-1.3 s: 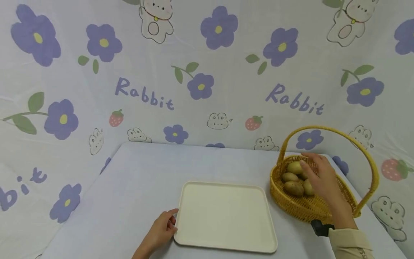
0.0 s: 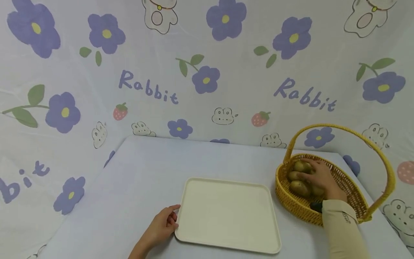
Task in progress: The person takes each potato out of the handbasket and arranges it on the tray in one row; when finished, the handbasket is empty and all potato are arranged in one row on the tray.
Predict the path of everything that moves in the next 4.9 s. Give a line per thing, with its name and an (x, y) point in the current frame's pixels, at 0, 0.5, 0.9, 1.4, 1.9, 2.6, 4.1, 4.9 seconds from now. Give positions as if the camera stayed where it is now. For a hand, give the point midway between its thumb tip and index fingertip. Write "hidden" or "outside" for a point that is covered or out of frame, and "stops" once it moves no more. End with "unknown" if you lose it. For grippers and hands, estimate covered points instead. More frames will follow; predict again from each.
yellow-green potato: (302, 166) (300, 170) (299, 171) (296, 158) (245, 171) (193, 181) (193, 185) (193, 185)
right hand: (295, 162) (296, 165) (294, 166) (290, 154) (244, 167) (197, 176) (200, 179) (257, 157)

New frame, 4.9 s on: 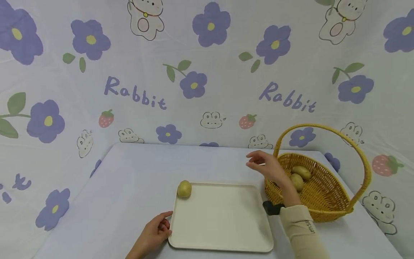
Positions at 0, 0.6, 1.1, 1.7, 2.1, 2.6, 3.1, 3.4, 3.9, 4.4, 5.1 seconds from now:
plump tan potato: (297, 181) (297, 181) (297, 181) (296, 182) (296, 168) (265, 165) (215, 185) (202, 189) stops
right hand: (246, 158) (296, 149) (297, 157) (288, 174) (288, 163) (261, 159) (215, 178) (204, 181) (202, 182) (203, 182) (216, 172)

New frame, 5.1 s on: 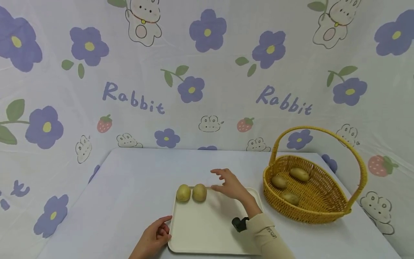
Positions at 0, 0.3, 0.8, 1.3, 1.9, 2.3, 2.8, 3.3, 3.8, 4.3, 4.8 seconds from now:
long tan potato: (299, 174) (299, 174) (299, 174) (299, 174) (297, 173) (296, 178) (295, 167) (267, 160) (222, 191) (216, 196) (216, 196)
right hand: (215, 175) (238, 164) (279, 153) (296, 152) (291, 166) (289, 171) (287, 161) (261, 156) (221, 184) (216, 188) (219, 184)

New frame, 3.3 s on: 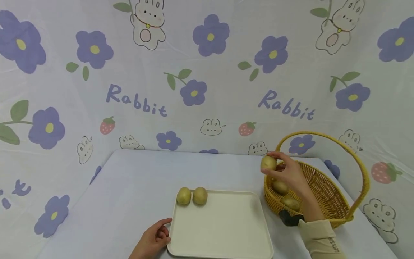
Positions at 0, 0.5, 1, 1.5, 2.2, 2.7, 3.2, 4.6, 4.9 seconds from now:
long tan potato: (268, 165) (223, 194) (217, 199) stops
small brown potato: (280, 187) (280, 187) (280, 187) (280, 187) (280, 187) (280, 187) (280, 187) (236, 190) (233, 198)
right hand: (262, 160) (221, 188) (216, 192) (220, 187) (275, 160) (287, 159) (275, 180) (234, 182) (232, 189)

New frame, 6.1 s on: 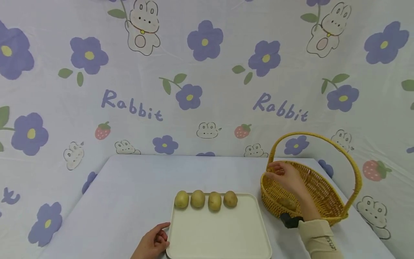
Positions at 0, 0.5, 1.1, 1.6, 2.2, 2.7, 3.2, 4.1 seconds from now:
oval brownish potato: (288, 205) (288, 205) (288, 205) (287, 204) (284, 175) (258, 179) (247, 201) (247, 201)
right hand: (265, 165) (293, 159) (281, 171) (278, 194) (279, 168) (258, 170) (246, 188) (246, 189)

